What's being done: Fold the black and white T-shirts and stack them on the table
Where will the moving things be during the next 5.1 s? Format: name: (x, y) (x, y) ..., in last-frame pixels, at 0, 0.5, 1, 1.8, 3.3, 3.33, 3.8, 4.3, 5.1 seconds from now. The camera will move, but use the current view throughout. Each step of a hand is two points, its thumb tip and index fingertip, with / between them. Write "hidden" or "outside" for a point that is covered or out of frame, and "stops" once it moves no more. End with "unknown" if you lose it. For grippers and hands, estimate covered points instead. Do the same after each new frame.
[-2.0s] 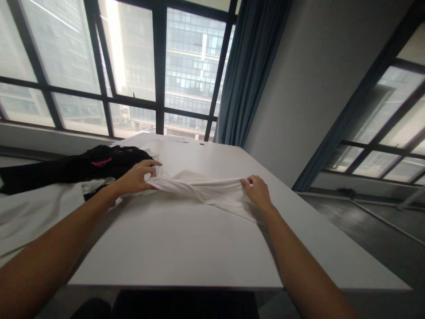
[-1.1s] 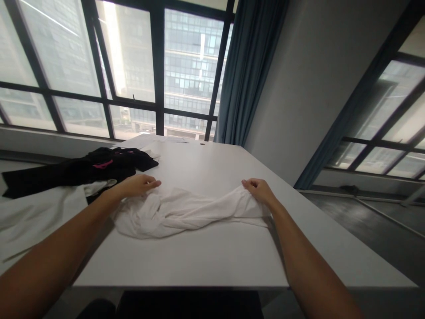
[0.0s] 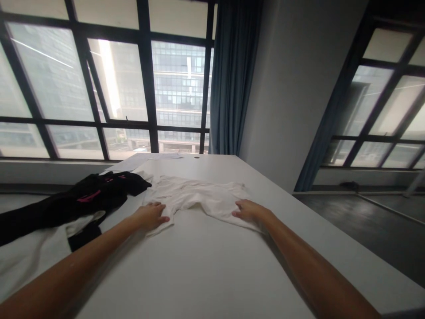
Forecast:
white T-shirt: (199, 195) (199, 201) (198, 225) (201, 223) (200, 214) (199, 212) (201, 197) (202, 198) (205, 203)
left hand: (167, 218)/(165, 206) (163, 226)/(165, 218) (162, 226)/(162, 220) (176, 194)/(173, 191) (169, 211)/(169, 202) (169, 209)/(168, 201) (176, 194)/(175, 189) (168, 222)/(170, 212) (152, 236)/(155, 235)
right hand: (233, 212)/(234, 205) (243, 212)/(239, 208) (244, 212)/(242, 208) (245, 208)/(243, 201) (234, 206)/(240, 198) (234, 204)/(239, 197) (231, 189)/(236, 186) unknown

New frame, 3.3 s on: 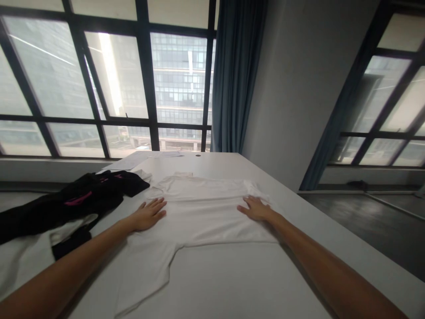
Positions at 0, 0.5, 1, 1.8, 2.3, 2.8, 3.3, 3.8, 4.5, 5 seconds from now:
white T-shirt: (199, 214) (202, 198) (202, 200) (205, 205) (208, 210) (209, 222) (210, 222) (208, 222) (204, 222) (205, 207)
left hand: (166, 212)/(167, 202) (175, 194)/(174, 188) (164, 227)/(167, 215) (146, 243)/(150, 242) (154, 237)/(152, 237) (140, 224)/(141, 222) (147, 243)/(163, 222) (153, 203)/(152, 203) (142, 233)/(142, 212) (147, 216)/(147, 206)
right hand: (237, 206)/(243, 198) (234, 190)/(239, 186) unknown

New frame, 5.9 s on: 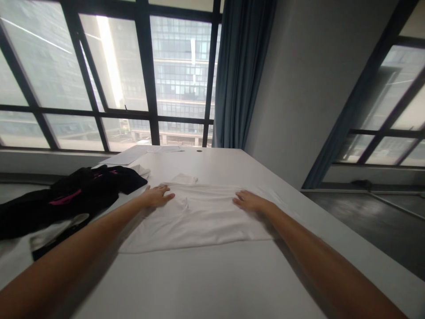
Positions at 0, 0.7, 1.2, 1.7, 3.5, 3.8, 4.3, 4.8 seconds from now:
white T-shirt: (205, 215) (204, 185) (203, 189) (204, 189) (206, 196) (208, 197) (205, 200) (208, 219)
left hand: (174, 195)/(170, 190) (169, 185)/(162, 181) (146, 200)/(145, 194) (139, 195)/(140, 192) (147, 210)/(146, 206) (143, 211)/(143, 209) (148, 209)/(144, 208) (153, 225)/(147, 218)
right hand: (231, 202)/(233, 197) (233, 188)/(235, 185) (264, 199)/(266, 201) (275, 198)/(272, 198) (279, 204)/(277, 198) (292, 208)/(285, 202) (275, 205)/(273, 199) unknown

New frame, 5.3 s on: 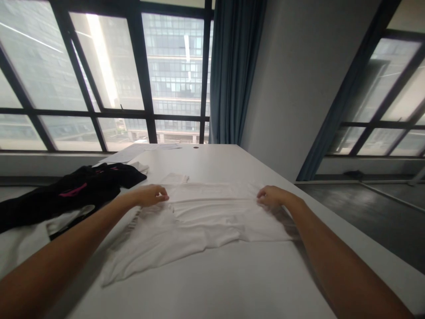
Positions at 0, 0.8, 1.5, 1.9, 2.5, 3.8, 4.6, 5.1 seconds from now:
white T-shirt: (203, 220) (201, 216) (203, 222) (208, 222) (212, 223) (212, 201) (201, 203) (193, 199)
left hand: (167, 199)/(165, 199) (167, 165)/(168, 164) (156, 204)/(150, 208) (156, 232)/(146, 233) (166, 251)/(171, 220) (181, 181)/(179, 177) (191, 181)/(189, 172) (182, 217)/(185, 204)
right hand: (260, 203)/(258, 199) (251, 181)/(248, 180) (264, 191)/(261, 191) (271, 199)/(263, 196) (271, 193)/(272, 197) (251, 197)/(250, 201) (236, 219)/(232, 218) (222, 223)/(213, 219)

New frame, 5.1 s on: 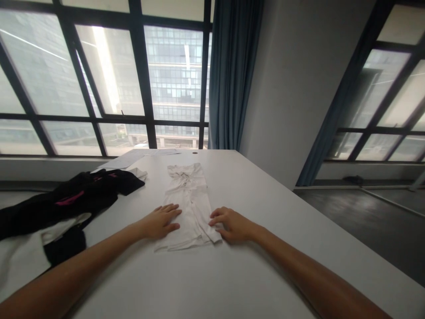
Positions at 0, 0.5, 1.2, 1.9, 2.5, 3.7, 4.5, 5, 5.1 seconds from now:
white T-shirt: (190, 206) (183, 214) (179, 220) (180, 215) (181, 221) (181, 224) stops
left hand: (179, 225)/(182, 211) (168, 264)/(172, 256) (172, 243)/(182, 239) (188, 249)/(190, 247) (152, 259)/(163, 252) (169, 235)/(173, 220) (163, 219)/(163, 205) (172, 238)/(177, 219) (168, 239)/(174, 219)
right hand: (219, 232)/(210, 227) (208, 235)/(205, 233) (205, 233)/(202, 235) (203, 237)/(198, 237) (224, 239)/(213, 237) (203, 224)/(201, 211) (210, 210)/(208, 203) (201, 226)/(201, 212) (205, 223)/(202, 211)

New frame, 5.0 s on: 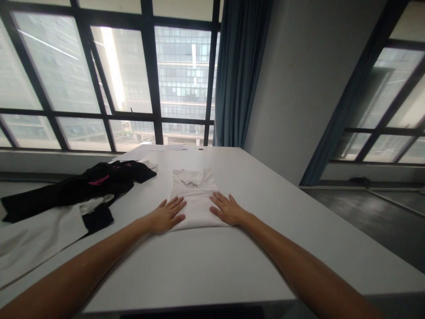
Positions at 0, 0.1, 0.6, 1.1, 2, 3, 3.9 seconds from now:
white T-shirt: (197, 202) (197, 202) (197, 201) (201, 208) (198, 213) (289, 191) (294, 191)
black T-shirt with pink print: (99, 181) (99, 181) (99, 181) (99, 181) (99, 181) (99, 181) (108, 172)
left hand: (186, 216)/(188, 203) (182, 216)/(186, 203) (179, 213)/(182, 214) (175, 189)/(178, 191) (193, 219)/(195, 204) (177, 211)/(178, 202) (156, 159)/(158, 157)
right hand: (210, 208)/(209, 198) (214, 206)/(211, 198) (222, 206)/(216, 208) (225, 194)/(223, 194) (202, 219)/(199, 204) (271, 186)/(277, 185) (228, 187)/(227, 185)

